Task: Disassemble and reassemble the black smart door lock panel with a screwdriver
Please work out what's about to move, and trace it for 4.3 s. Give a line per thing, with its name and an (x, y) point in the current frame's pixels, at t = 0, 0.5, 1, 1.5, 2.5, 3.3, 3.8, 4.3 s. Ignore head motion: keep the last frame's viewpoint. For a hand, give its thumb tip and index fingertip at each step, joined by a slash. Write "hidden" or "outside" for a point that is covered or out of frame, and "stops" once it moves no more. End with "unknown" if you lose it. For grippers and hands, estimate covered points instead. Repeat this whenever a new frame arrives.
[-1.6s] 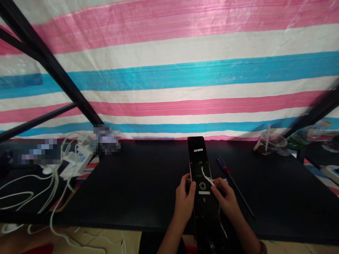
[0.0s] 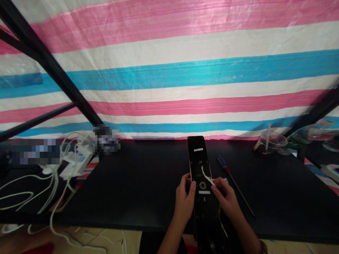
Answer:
purple-handled screwdriver: (233, 181) (233, 181) (233, 181) (231, 178) (226, 171) (208, 181) (199, 170) (201, 169)
white connector cable: (218, 198) (218, 198) (218, 198) (219, 197) (220, 215) (221, 218) (220, 214) hidden
right hand: (212, 185)/(215, 192) (212, 186)/(215, 192) (212, 185)/(215, 191) (228, 177)/(230, 181) (207, 176)/(202, 177) (198, 183)/(192, 185) (195, 178)/(189, 182) (196, 179)/(190, 183)

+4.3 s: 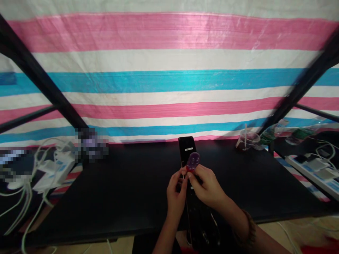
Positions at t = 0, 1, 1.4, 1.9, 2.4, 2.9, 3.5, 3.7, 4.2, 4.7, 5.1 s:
purple-handled screwdriver: (192, 164) (187, 169) (190, 175) (201, 178) (240, 176) (246, 174) (211, 125) (210, 123) (200, 125) (198, 116) (195, 118)
white connector cable: hidden hidden hidden (214, 218) (209, 192) stops
left hand: (186, 180)/(184, 171) (186, 182)/(185, 176) (185, 182)/(185, 176) (186, 180)/(188, 178) (183, 177)/(186, 179) (183, 179)/(187, 178) (163, 180)/(164, 179) (166, 177)/(165, 173) (189, 187)/(181, 173) stops
right hand: (187, 175)/(183, 178) (186, 175)/(183, 176) (188, 179)/(183, 180) (195, 182)/(184, 178) (223, 179)/(216, 176) (228, 176)/(224, 171) (205, 128)/(200, 128) (203, 128)/(198, 128) (195, 129)/(190, 132) (194, 123)/(192, 125) (191, 124)/(191, 123)

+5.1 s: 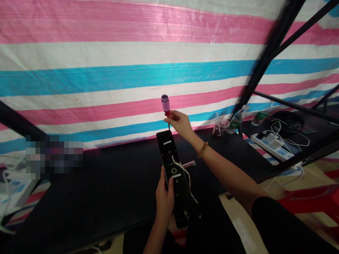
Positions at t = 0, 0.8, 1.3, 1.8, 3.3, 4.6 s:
purple-handled screwdriver: (167, 113) (169, 112) (172, 112) (173, 111) (176, 109) (200, 156)
left hand: (171, 178)/(162, 167) (169, 177)/(162, 167) (170, 179)/(163, 168) (170, 179)/(163, 168) (170, 179)/(163, 168) (149, 175)/(148, 174)
right hand: (164, 119)/(164, 118) (165, 117)/(165, 118) (168, 117)/(168, 116) (170, 117)/(168, 116) (173, 116)/(170, 116) (201, 158)/(201, 160)

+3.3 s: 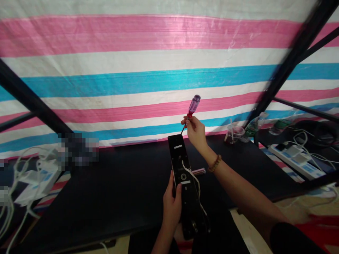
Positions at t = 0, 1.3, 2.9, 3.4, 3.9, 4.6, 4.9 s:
black back cover plate: (186, 183) (185, 182) hidden (237, 179) (227, 169) stops
purple-handled screwdriver: (190, 114) (211, 163) (207, 163) stops
small metal plate with hole: hidden hidden (185, 181) (185, 181) (166, 193) stops
small metal spring ring: hidden hidden hidden hidden (184, 178) (183, 175) (205, 171)
left hand: (179, 184)/(172, 171) (158, 177)/(157, 176) (177, 194)/(174, 182) (184, 179)/(184, 173) (164, 190)/(164, 185) (173, 153)/(174, 151) (174, 151)/(174, 153)
right hand: (186, 120)/(183, 119) (211, 165)/(211, 167) unknown

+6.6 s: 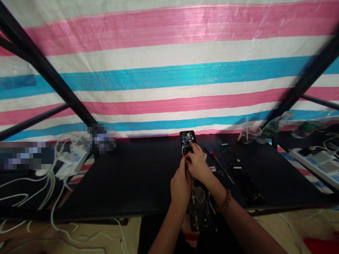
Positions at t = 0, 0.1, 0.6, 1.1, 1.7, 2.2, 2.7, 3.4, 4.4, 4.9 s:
black smart door lock panel: (196, 181) (196, 182) (196, 183) (195, 182) (195, 182) (195, 182) (194, 181) (192, 172) (191, 169) (190, 169)
white connector cable: (210, 201) (210, 201) (210, 201) (210, 201) (211, 189) (217, 176) (220, 167) (227, 170) stops
left hand: (187, 170)/(185, 158) (187, 169)/(183, 156) (184, 172)/(186, 164) (186, 168)/(189, 158) (186, 169)/(184, 158) (188, 170)/(184, 159) (184, 167)/(180, 160) (179, 134)/(186, 138) (177, 137)/(188, 141) (176, 138)/(187, 140)
right hand: (188, 161)/(185, 161) (188, 161)/(185, 162) (186, 158)/(184, 161) (179, 145)/(178, 150) (197, 155)/(193, 146) (194, 148)/(193, 149) (206, 141)/(204, 140) (194, 134)/(189, 131) unknown

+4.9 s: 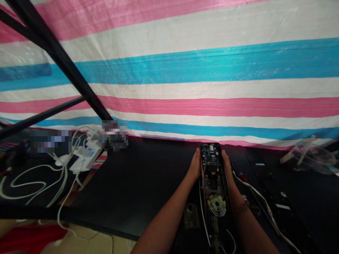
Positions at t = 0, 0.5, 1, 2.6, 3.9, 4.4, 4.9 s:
left hand: (198, 148)/(210, 151) (197, 147)/(200, 144) (196, 146)/(199, 144) (153, 130)/(153, 128) (128, 128)/(122, 127) (192, 145)/(194, 146) (198, 153)/(202, 149)

